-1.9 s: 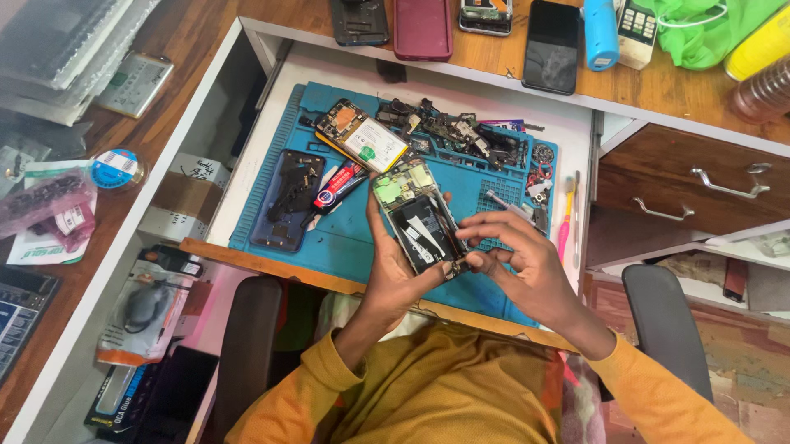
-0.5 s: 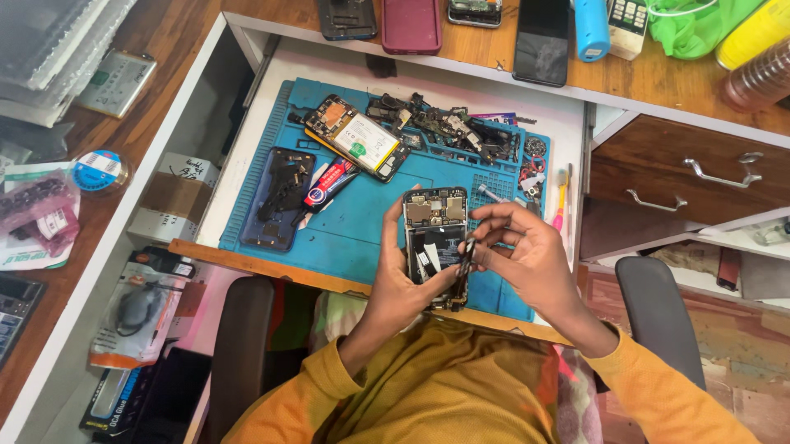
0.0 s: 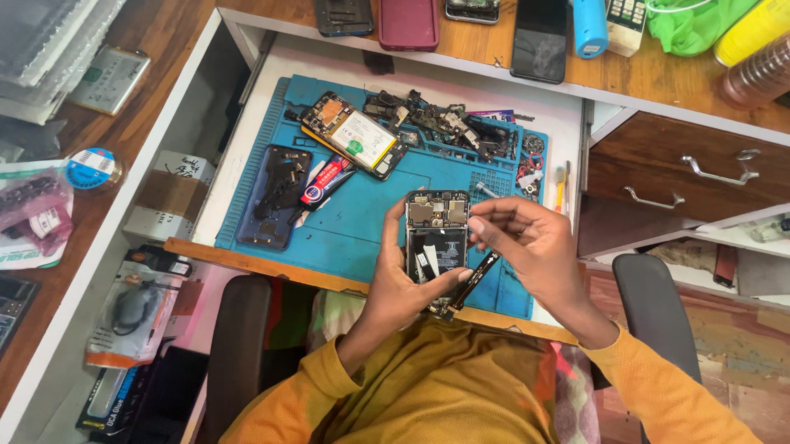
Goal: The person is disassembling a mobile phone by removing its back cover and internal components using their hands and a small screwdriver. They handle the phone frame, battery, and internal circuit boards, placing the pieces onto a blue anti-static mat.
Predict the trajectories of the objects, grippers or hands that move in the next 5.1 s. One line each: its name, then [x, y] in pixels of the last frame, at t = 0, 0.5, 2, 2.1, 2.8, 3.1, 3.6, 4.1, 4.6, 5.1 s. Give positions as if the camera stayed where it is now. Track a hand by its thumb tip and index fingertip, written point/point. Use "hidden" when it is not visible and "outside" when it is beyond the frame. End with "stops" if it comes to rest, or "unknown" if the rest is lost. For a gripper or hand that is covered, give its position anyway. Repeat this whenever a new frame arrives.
opened phone with black battery: [437, 249] [440, 252] [439, 252] [439, 252] [439, 255] [439, 255] [438, 255] [438, 255] [435, 251] [458, 255]
left hand: [466, 271]/[415, 195] [467, 271]/[419, 198] [468, 275]/[424, 199] [467, 274]/[423, 200] [466, 276]/[426, 205] [466, 275]/[426, 204] [466, 276]/[424, 203] [465, 275]/[425, 204] [467, 264]/[406, 207] [443, 225]/[426, 174]
right hand: [478, 227]/[473, 214] [477, 224]/[477, 217] [480, 229]/[474, 215] [480, 229]/[474, 215] [481, 233]/[474, 214] [478, 236]/[473, 216] [477, 232]/[471, 216] [479, 233]/[475, 214] [464, 246]/[454, 238] [481, 240]/[467, 231]

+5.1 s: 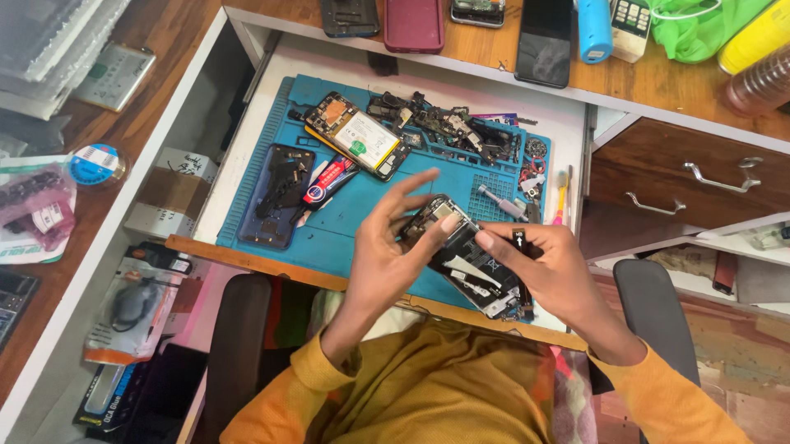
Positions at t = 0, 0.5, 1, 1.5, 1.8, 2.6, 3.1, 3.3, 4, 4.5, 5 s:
opened phone with black battery: [462, 257] [462, 274] [453, 270] [462, 278] [465, 285] [473, 279] stops
left hand: [448, 226]/[432, 175] [458, 243]/[447, 201] [453, 243]/[440, 204] [449, 248]/[442, 217] [461, 260]/[452, 228] [468, 271]/[460, 243] [467, 270]/[457, 239] [470, 272]/[460, 242] stops
right hand: [485, 242]/[472, 233] [487, 254]/[489, 228] [534, 239]/[521, 218] [499, 254]/[483, 236] [493, 257]/[483, 237] [487, 255]/[497, 243] [484, 258]/[492, 248] stops

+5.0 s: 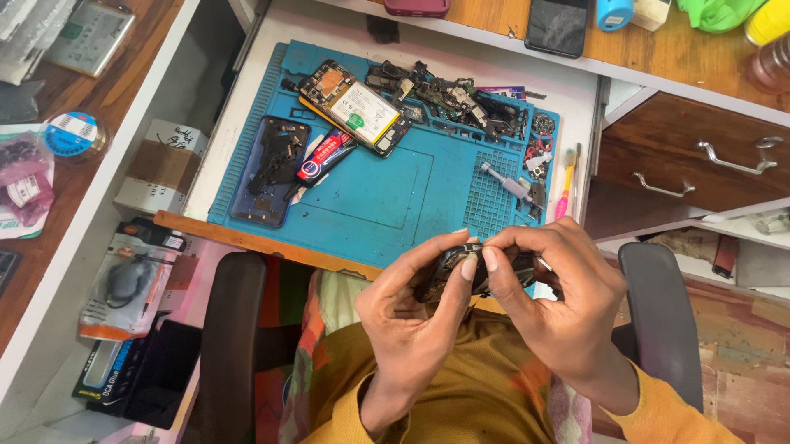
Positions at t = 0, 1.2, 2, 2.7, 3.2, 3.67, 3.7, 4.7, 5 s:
left hand: [469, 265]/[461, 234] [465, 265]/[458, 238] [466, 265]/[462, 235] [460, 266]/[456, 241] [459, 261]/[443, 219] [452, 258]/[448, 238] stops
right hand: [490, 250]/[501, 241] [484, 253]/[497, 244] [486, 252]/[499, 243] [482, 258]/[494, 249] [486, 259]/[491, 244] [488, 265]/[491, 236] [488, 266]/[492, 236] [485, 267]/[484, 235] [484, 266]/[486, 234]

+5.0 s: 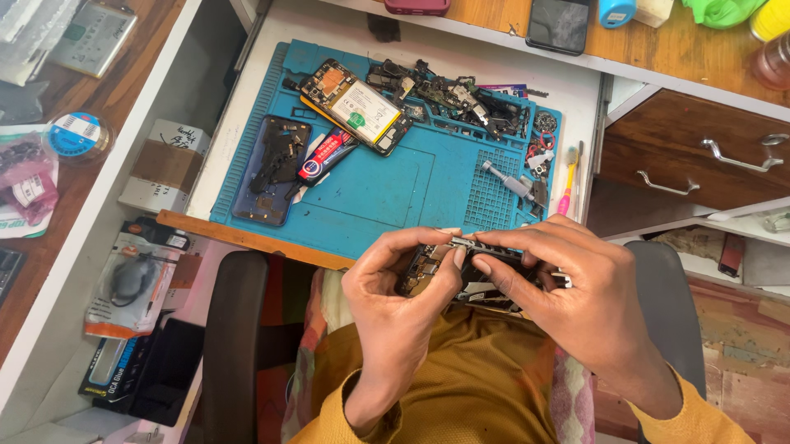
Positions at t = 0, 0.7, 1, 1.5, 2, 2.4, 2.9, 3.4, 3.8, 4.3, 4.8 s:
opened phone with black battery: [470, 274] [463, 275] [448, 269] [427, 245] [429, 253] [404, 251] [393, 238] [389, 239] [386, 238] [389, 238] [400, 237]
left hand: [456, 256]/[445, 237] [452, 249]/[441, 218] [452, 235]/[423, 181] [421, 191]/[396, 149] [445, 275]/[388, 198] [437, 257]/[374, 202] [423, 240]/[359, 189] [428, 237]/[354, 193] [422, 234]/[355, 193] [412, 240]/[356, 192] [437, 260]/[370, 188]
right hand: [484, 264]/[486, 231] [490, 275]/[490, 241] [488, 275]/[484, 251] [484, 273]/[478, 249] [481, 257]/[471, 242] [482, 285]/[467, 246] [490, 275]/[483, 237] [480, 283]/[483, 252] [485, 282]/[491, 251] [482, 282]/[487, 249] [477, 262]/[479, 233]

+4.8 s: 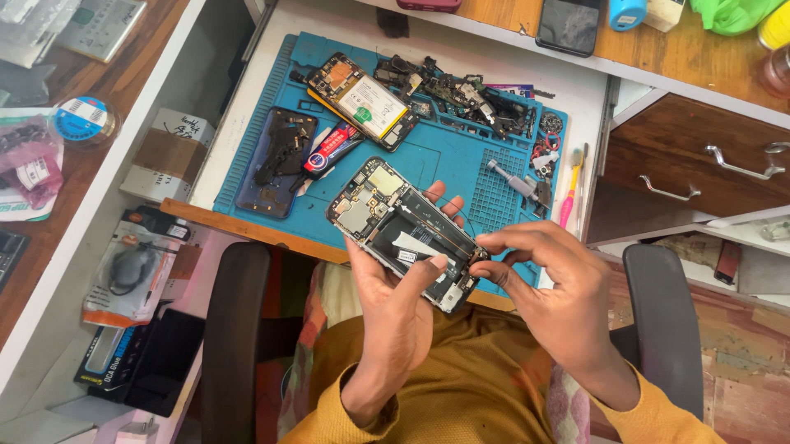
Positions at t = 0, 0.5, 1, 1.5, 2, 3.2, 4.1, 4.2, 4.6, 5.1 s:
opened phone with black battery: [406, 234] [411, 231] [425, 212] [425, 217] [474, 259] [461, 267] [445, 254] [443, 252] [440, 248] [438, 244]
left hand: [443, 258]/[377, 185] [449, 255]/[369, 179] [476, 269]/[401, 181] [472, 271]/[403, 192] [505, 325]/[461, 219] [499, 331]/[447, 216] [464, 271]/[413, 199] [463, 267]/[412, 199] [459, 258]/[411, 197] [463, 259]/[405, 195]
right hand: [481, 262]/[484, 232] [489, 273]/[470, 248] [518, 257]/[488, 242] [512, 256]/[496, 246] [541, 233]/[519, 217] [514, 280]/[493, 215] [503, 304]/[487, 221] [504, 306]/[487, 221] [502, 308]/[483, 218] [492, 308]/[484, 221]

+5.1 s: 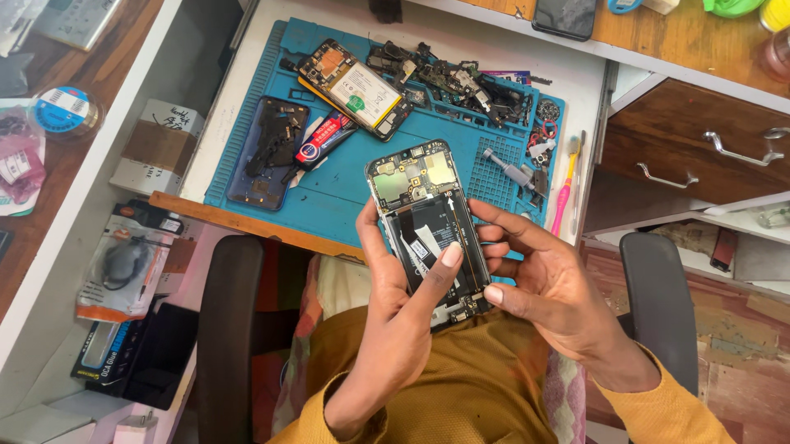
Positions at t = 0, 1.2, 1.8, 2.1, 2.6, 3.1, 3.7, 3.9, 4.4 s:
opened phone with black battery: [430, 234] [436, 231] [453, 249] [484, 263] [487, 265] [480, 264] [480, 264] [491, 269] [483, 266]
left hand: [455, 250]/[396, 185] [470, 299]/[396, 180] [488, 287]/[426, 195] [505, 308]/[449, 214] [508, 308]/[459, 211] [511, 300]/[457, 214] [466, 258]/[457, 210] [480, 266]/[469, 216] [478, 265]/[462, 209]
right hand: [485, 299]/[477, 211] [493, 303]/[483, 211] [530, 252]/[509, 195] [526, 245]/[513, 208] [523, 244]/[511, 209] [513, 241]/[499, 216] [502, 263]/[502, 190] [489, 253]/[511, 188] [477, 242]/[491, 196]

